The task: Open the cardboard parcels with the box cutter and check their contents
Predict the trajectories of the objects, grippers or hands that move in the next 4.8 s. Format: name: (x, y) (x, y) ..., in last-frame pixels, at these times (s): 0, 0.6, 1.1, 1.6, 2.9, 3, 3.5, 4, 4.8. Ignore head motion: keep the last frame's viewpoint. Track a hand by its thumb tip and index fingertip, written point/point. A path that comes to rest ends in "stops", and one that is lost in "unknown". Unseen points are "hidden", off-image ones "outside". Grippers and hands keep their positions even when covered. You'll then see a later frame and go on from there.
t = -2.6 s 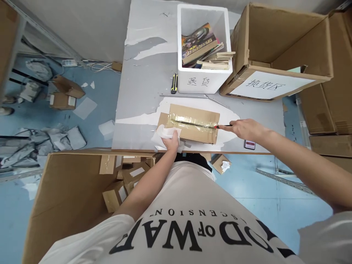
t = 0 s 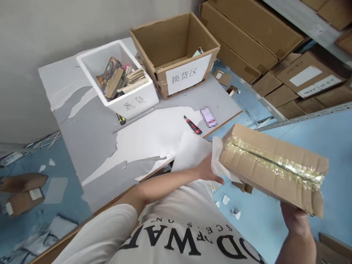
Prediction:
flattened taped cardboard box: (274, 167) (245, 186) hidden hidden hidden hidden hidden hidden hidden
white packing sheet: (201, 153) (228, 163) (217, 140) hidden hidden hidden hidden hidden hidden
small taped cardboard parcel: hidden hidden hidden hidden outside outside (101, 232) (106, 232) outside
left hand: (224, 183)/(224, 155) (222, 153)/(227, 155) (207, 142)/(207, 137) (139, 164)/(127, 153) unknown

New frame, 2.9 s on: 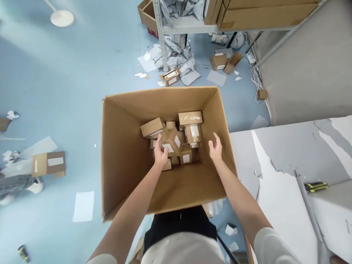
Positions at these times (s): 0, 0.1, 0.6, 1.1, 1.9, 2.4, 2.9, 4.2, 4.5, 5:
small taped cardboard parcel: (190, 118) (190, 118) (190, 118) (189, 122) (193, 180) (211, 212) outside (303, 262) outside outside
right hand: (210, 141)/(214, 133) (205, 133)/(209, 127) (197, 120)/(203, 118) (197, 123)/(201, 121) (228, 185)/(224, 160) (270, 237)/(243, 194) outside outside outside outside

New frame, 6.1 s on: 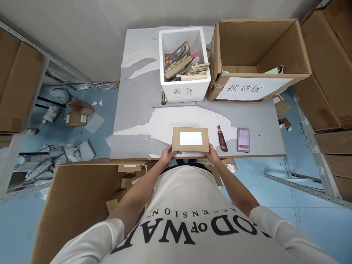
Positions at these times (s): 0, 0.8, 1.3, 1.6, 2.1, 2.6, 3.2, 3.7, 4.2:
left hand: (178, 152)/(176, 145) (176, 137)/(173, 145) (170, 136)/(173, 139) (176, 148)/(176, 143) (173, 137)/(173, 141) (174, 136)/(173, 141) (175, 144)/(175, 141) (173, 136)/(173, 141) (178, 143)/(174, 138)
right hand: (203, 153)/(206, 142) (206, 137)/(207, 140) (211, 137)/(208, 137) (205, 146)/(205, 138) (207, 135)/(207, 138) (207, 136)/(206, 140) (205, 143)/(205, 137) (205, 136)/(207, 141) (205, 137)/(207, 141)

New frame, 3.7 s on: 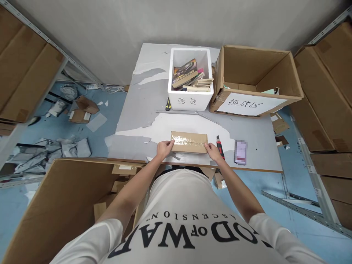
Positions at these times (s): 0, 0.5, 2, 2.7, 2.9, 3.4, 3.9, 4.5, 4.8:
red and black box cutter: (220, 148) (220, 148) (219, 146) (183, 140) (182, 140) (197, 142) (211, 154) (231, 158) (216, 156)
small taped cardboard parcel: (189, 142) (189, 144) (189, 143) (189, 143) (189, 143) (190, 142) (194, 148) stops
left hand: (174, 141)/(173, 146) (177, 148)/(174, 143) (177, 149)/(175, 148) (176, 147)/(173, 142) (176, 145)/(173, 142) (177, 144)/(174, 143) (181, 145)/(178, 144) stops
right hand: (205, 144)/(206, 149) (204, 145)/(205, 149) (214, 152)/(219, 146) (188, 144)/(180, 138) (189, 144)/(179, 139) (204, 146)/(191, 142) (225, 160)/(207, 152) (232, 164)/(232, 155) (218, 155)/(216, 154)

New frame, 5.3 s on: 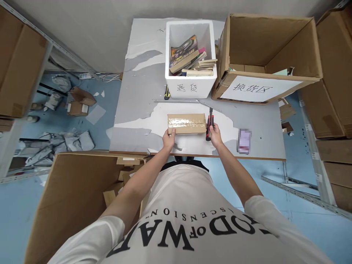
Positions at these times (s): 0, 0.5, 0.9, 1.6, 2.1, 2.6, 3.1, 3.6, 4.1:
red and black box cutter: (210, 125) (215, 130) (214, 129) (215, 127) (216, 136) (214, 141) (213, 144) (220, 144) (210, 135)
left hand: (174, 129)/(172, 128) (190, 137)/(187, 114) (191, 135)/(188, 115) (191, 136)/(188, 115) (191, 135)/(189, 116) (191, 136)/(190, 117) (191, 137)/(190, 118) (192, 133)/(190, 115) (173, 116)/(172, 114)
right hand: (210, 125)/(209, 123) (216, 132)/(217, 123) (216, 132)/(214, 124) (217, 129)/(213, 122) (216, 136)/(213, 128) (214, 141)/(213, 133) (214, 145)/(214, 137) (220, 145)/(222, 138) (210, 135)/(209, 135)

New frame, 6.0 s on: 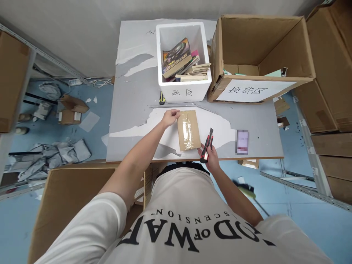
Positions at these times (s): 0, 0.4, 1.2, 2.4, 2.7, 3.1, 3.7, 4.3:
red and black box cutter: (207, 145) (211, 120) (213, 140) (212, 141) (213, 141) (215, 147) (226, 137) (215, 135)
left hand: (182, 114)/(181, 112) (170, 133)/(168, 132) (187, 144)/(184, 120) (187, 143)/(183, 121) (187, 141)/(183, 121) (187, 140)/(183, 121) (187, 143)/(183, 121) (183, 143)/(181, 130)
right hand: (208, 145)/(207, 144) (210, 119)/(210, 120) (214, 140)/(214, 132) (214, 143)/(214, 135) (217, 145)/(213, 136) (220, 150)/(214, 141) (227, 145)/(230, 134) (214, 146)/(214, 135)

